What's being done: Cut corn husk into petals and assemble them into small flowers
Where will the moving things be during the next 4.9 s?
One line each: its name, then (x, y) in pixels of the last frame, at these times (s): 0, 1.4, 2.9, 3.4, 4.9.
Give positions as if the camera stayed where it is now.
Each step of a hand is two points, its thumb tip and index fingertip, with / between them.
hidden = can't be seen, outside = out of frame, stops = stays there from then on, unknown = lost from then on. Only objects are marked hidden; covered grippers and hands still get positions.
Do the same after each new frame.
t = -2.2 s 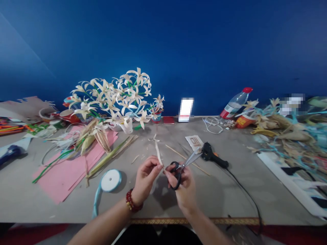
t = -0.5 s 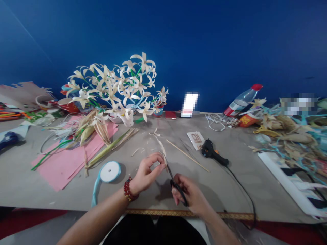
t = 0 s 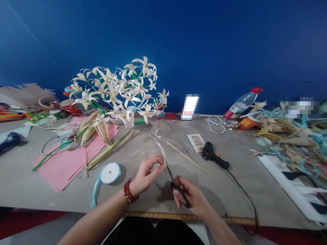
black-handled scissors: (175, 184) (196, 160) (175, 182) (175, 181) (185, 163)
long pale corn husk strip: (161, 150) (133, 146) stops
small corn husk petal: hidden (170, 163) (159, 160) (159, 159) (164, 165)
left hand: (165, 166)/(163, 171) (161, 160)/(163, 164) (163, 164)/(162, 167) (163, 162)/(161, 166) (168, 168)/(166, 170)
right hand: (173, 188)/(180, 193) (178, 164)/(184, 160) (170, 188)/(179, 186) (171, 189)/(180, 187) (168, 170)/(175, 165)

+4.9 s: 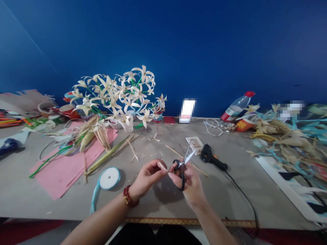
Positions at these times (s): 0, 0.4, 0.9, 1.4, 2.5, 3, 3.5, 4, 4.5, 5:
black-handled scissors: (183, 165) (183, 166) (190, 163) (181, 178) (179, 186) stops
small corn husk petal: (163, 168) (166, 172) (173, 175) (168, 164) (164, 162) (163, 162) (168, 160) (164, 164) stops
left hand: (167, 171)/(165, 174) (161, 165)/(162, 168) (167, 173)/(166, 174) (164, 166)/(162, 167) (162, 163)/(163, 162) (160, 163)/(162, 167) (155, 160)/(157, 161) (158, 163)/(161, 167) (162, 164)/(165, 168) (163, 164)/(164, 167)
right hand: (168, 173)/(174, 168) (169, 173)/(174, 169) (177, 166)/(180, 163) (185, 182)/(188, 179) (167, 160)/(166, 162) (165, 163)/(165, 164) (171, 160)/(171, 164) (170, 163)/(169, 166) stops

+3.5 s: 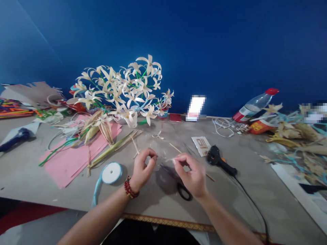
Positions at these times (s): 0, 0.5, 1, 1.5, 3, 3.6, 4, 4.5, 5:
left hand: (157, 159)/(160, 160) (161, 163)/(163, 167) (164, 164)/(167, 168) (166, 164)/(167, 167) (164, 165)/(166, 167) (163, 165)/(163, 170) stops
right hand: (175, 161)/(174, 165) (173, 164)/(172, 167) (172, 165)/(170, 168) (172, 165)/(171, 167) (170, 164)/(168, 164) (175, 161)/(173, 161) (171, 162)/(170, 164) (169, 169)/(166, 162) (168, 164)/(168, 167)

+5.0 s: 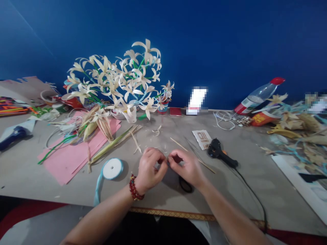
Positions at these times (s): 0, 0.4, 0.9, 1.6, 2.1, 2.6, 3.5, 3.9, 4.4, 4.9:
small corn husk petal: (168, 159) (178, 147) (172, 152) (181, 147) (168, 160) (171, 154) (168, 157) (168, 157) (171, 156) (168, 158)
left hand: (164, 160)/(164, 165) (162, 159)/(162, 164) (163, 159)/(163, 165) (162, 159)/(162, 164) (168, 163)/(169, 168) (167, 157)/(168, 162) (168, 163)/(168, 159) (164, 160)/(167, 161) (157, 155)/(160, 156) (164, 159)/(165, 162)
right hand: (169, 159)/(169, 162) (181, 152)/(178, 150) (178, 153)/(176, 155) (183, 151)/(182, 152) (172, 163)/(170, 161) (172, 156)/(175, 159) (175, 160)/(170, 159) (173, 161)/(169, 161) (175, 158)/(175, 161) (172, 160)/(172, 163)

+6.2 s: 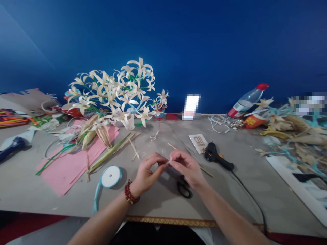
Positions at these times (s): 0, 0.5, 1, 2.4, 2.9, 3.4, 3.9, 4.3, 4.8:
long pale corn husk strip: (134, 149) (134, 149) (134, 149) hidden (169, 165) (166, 164) (161, 156) (153, 151) (150, 149)
small corn husk petal: (169, 161) (160, 135) (157, 134) stops
left hand: (166, 165)/(168, 163) (163, 166)/(167, 163) (167, 170)/(169, 172) unknown
right hand: (172, 162)/(173, 163) (164, 137)/(163, 139) (173, 144)/(175, 146) (176, 161)/(176, 165) (174, 170)/(170, 159) (173, 167)/(170, 163) (177, 166)/(175, 158) (177, 170)/(174, 165) (186, 185)/(186, 182)

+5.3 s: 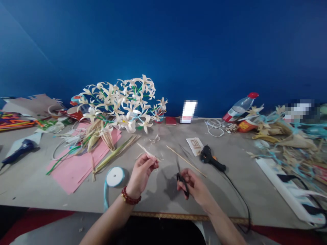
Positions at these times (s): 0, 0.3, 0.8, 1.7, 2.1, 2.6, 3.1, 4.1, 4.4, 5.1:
black-handled scissors: (181, 179) (170, 182) (170, 181) (175, 184) (172, 183) (172, 183) (172, 183) (176, 166) (183, 164) (176, 187)
long pale corn husk strip: (147, 152) (148, 153) (150, 154) (161, 153) (162, 154) (162, 152) (162, 153) (162, 177) (163, 169) (162, 165)
left hand: (156, 158)/(154, 161) (157, 158)/(156, 161) (159, 161)/(158, 163) (162, 166)/(162, 171) (162, 168)/(163, 172) (163, 167)/(163, 172) (163, 167)/(163, 172) (160, 172)/(161, 176) (164, 172)/(164, 171) (161, 164)/(161, 169)
right hand: (180, 180)/(182, 180) (170, 188)/(172, 185) (166, 185)/(171, 185) (174, 189)/(179, 188) (170, 188)/(174, 189) (168, 188)/(174, 189) (168, 187)/(176, 190) (166, 174)/(172, 169) (171, 166)/(176, 164) (174, 196)/(177, 189)

